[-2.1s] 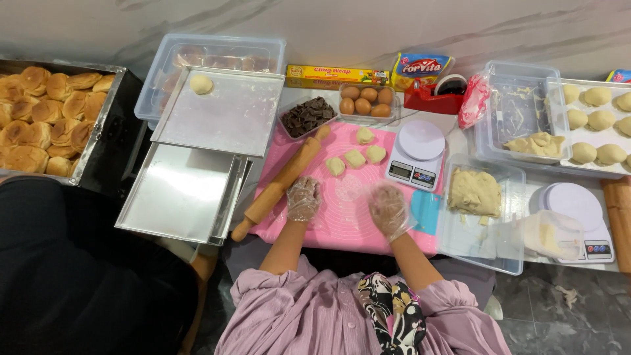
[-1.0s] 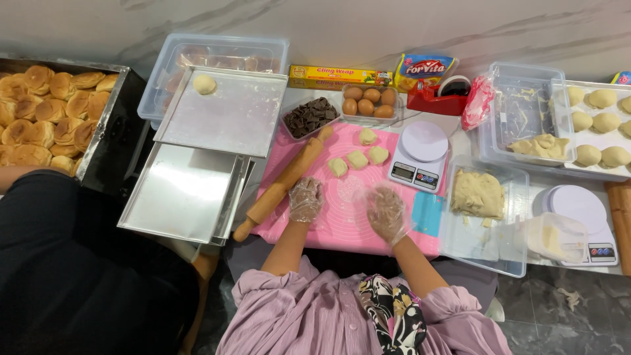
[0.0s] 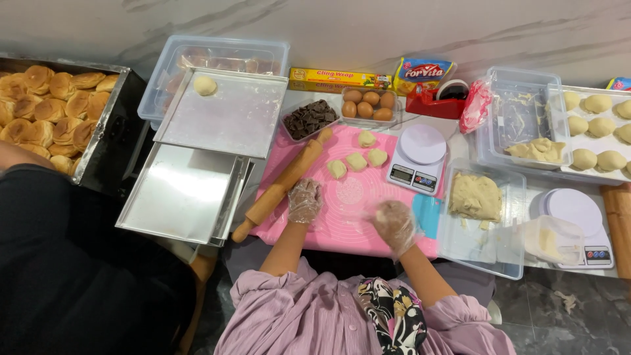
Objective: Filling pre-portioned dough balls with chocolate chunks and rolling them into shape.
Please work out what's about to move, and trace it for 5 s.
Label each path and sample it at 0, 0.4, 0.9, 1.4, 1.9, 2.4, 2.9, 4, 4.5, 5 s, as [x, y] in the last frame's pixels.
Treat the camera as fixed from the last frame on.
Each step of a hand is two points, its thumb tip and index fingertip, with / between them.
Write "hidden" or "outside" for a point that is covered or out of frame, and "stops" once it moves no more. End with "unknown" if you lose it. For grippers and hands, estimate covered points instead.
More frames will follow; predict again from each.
right hand: [365, 216]/[376, 210] [366, 217]/[375, 209] [371, 200]/[381, 195] [369, 196]/[375, 190] [366, 216]/[367, 211] [368, 214]/[376, 212] [366, 197]/[377, 192] [365, 217]/[370, 214] [377, 203]/[383, 201] [359, 214]/[370, 198]

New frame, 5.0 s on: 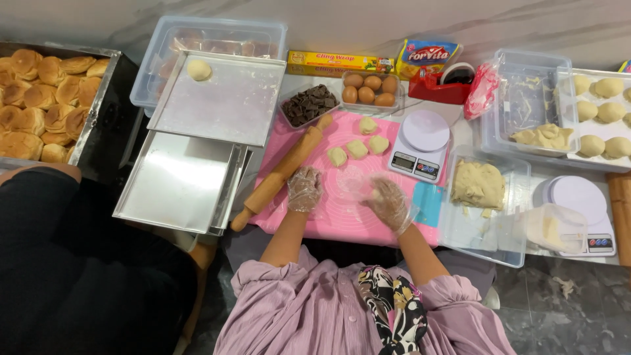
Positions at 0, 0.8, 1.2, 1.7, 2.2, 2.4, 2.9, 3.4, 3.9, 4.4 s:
left hand: [318, 174]/[318, 174] [318, 175]/[319, 174] [319, 175]/[319, 175] [318, 174]/[319, 174] [319, 174]/[319, 173] [319, 174]/[319, 173] [318, 175]/[319, 174] [317, 174]/[317, 173] [320, 177]/[319, 167] [204, 131]/[199, 138]
right hand: [358, 202]/[370, 186] [369, 205]/[389, 185] [371, 206]/[390, 180] [369, 205]/[382, 175] [374, 209]/[397, 185] [367, 215]/[393, 190] [352, 202]/[368, 174] [365, 198]/[368, 196] [375, 189]/[381, 184] [367, 194]/[376, 180]

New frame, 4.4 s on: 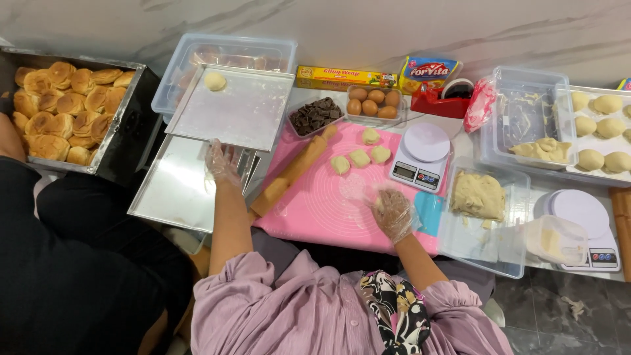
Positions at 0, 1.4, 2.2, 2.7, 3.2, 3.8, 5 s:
smooth round dough ball: [380, 204] hidden [391, 197] hidden hidden hidden [395, 191]
floured square metal tray: [232, 106] [281, 166] [299, 172] [300, 173] [298, 173] [296, 174] [307, 181]
left hand: [218, 138]/[213, 145] [254, 206]/[243, 185] [266, 204]/[259, 183] [273, 201]/[266, 183] [268, 203]/[262, 188] [269, 203]/[263, 189] [276, 211]/[270, 194]
right hand: [370, 203]/[379, 190] [386, 203]/[380, 198] [380, 200]/[395, 178] [386, 205]/[403, 182] [374, 194]/[394, 183] [373, 194]/[377, 197] [390, 187]/[394, 183]

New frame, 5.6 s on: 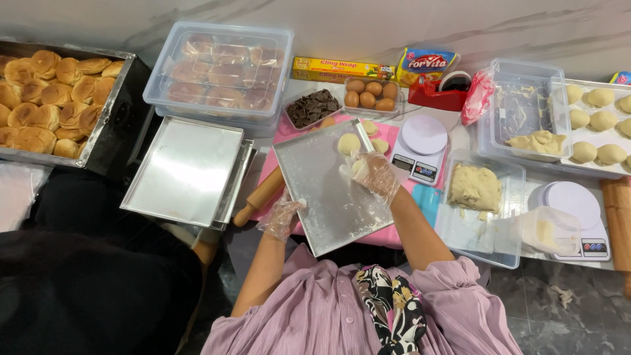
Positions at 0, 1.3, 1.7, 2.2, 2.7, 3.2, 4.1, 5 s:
smooth round dough ball: [360, 169] [366, 163] [374, 167] [376, 170] [362, 162] [313, 114] [240, 69] [242, 71]
floured square metal tray: [334, 186] [339, 179] [345, 180] [349, 183] [338, 175] [292, 134] [232, 87] [235, 91]
left hand: [308, 204]/[302, 180] [314, 203]/[305, 184] [323, 200]/[315, 182] [325, 201]/[317, 183] [308, 198]/[299, 177] [270, 181]/[249, 159] [237, 120]/[220, 126] [307, 173]/[294, 152]
right hand: [356, 154]/[358, 154] [358, 180]/[379, 142] [366, 180]/[398, 147] [363, 190]/[385, 156] [431, 173]/[446, 160] [388, 197]/[396, 182] [391, 201]/[399, 186] [358, 210]/[354, 189]

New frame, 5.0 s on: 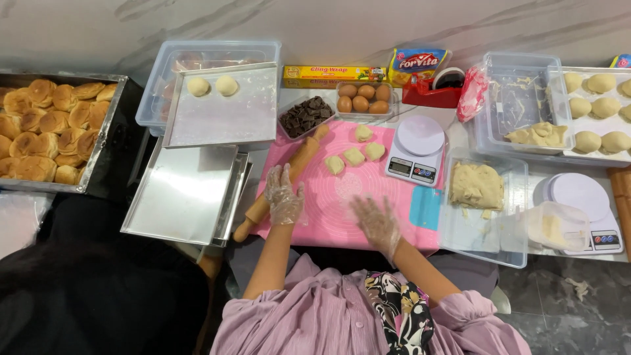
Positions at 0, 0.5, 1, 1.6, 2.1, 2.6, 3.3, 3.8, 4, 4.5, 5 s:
small dough portion: [334, 165] [334, 165] [334, 165] [332, 171] [387, 198] [373, 195] [367, 205] [364, 203] [365, 202] [370, 202] [368, 207]
left hand: [301, 184]/[286, 164] [304, 197]/[301, 177] [321, 195]/[315, 178] [317, 195]/[315, 174] [315, 192]/[317, 175] [315, 189]/[317, 175] [315, 188]/[318, 176] [314, 188]/[317, 176] [315, 187]/[317, 175] [315, 187]/[318, 175] [297, 181]/[294, 165]
right hand: [355, 218]/[349, 197] [360, 221]/[360, 199] [377, 198]/[384, 202] [327, 181]/[330, 168] [379, 203]/[384, 195] [369, 205]/[367, 193] [356, 219]/[363, 192] [356, 216]/[365, 189] [361, 216]/[370, 190] [366, 211]/[377, 186] [391, 204]/[407, 184]

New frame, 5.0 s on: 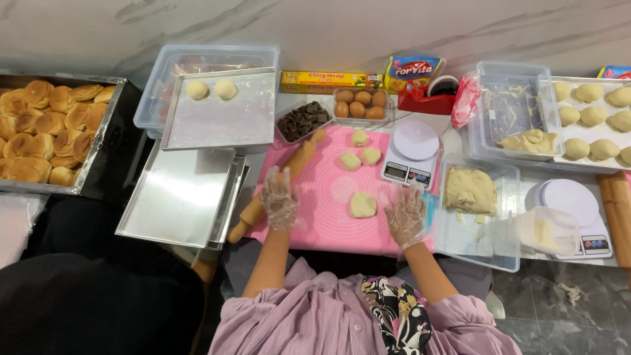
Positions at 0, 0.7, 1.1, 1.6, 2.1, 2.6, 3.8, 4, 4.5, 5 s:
small dough portion: [363, 205] [363, 205] [363, 205] [363, 205] [363, 205] [363, 205] [355, 217] [371, 206] [360, 215] [360, 215]
wooden rolling pin: [277, 185] [327, 192] [333, 197] [330, 217] [335, 198] [335, 194] [313, 190] [313, 187] [315, 195] [334, 201]
left hand: [292, 181]/[288, 164] [321, 199]/[320, 175] [333, 213]/[331, 188] [324, 228]/[329, 208] [331, 203]/[329, 187] [336, 211]/[333, 185] [308, 202]/[310, 185] [307, 200]/[310, 182] [312, 204]/[316, 189] [335, 211]/[342, 193]
right hand: [385, 205]/[400, 185] [402, 197]/[408, 182] [371, 194]/[374, 183] [380, 232]/[386, 223] [386, 197]/[391, 196] [388, 187]/[394, 189] [346, 211]/[354, 207] [372, 200]/[376, 192] [398, 182]/[406, 178] [372, 207]/[380, 201]

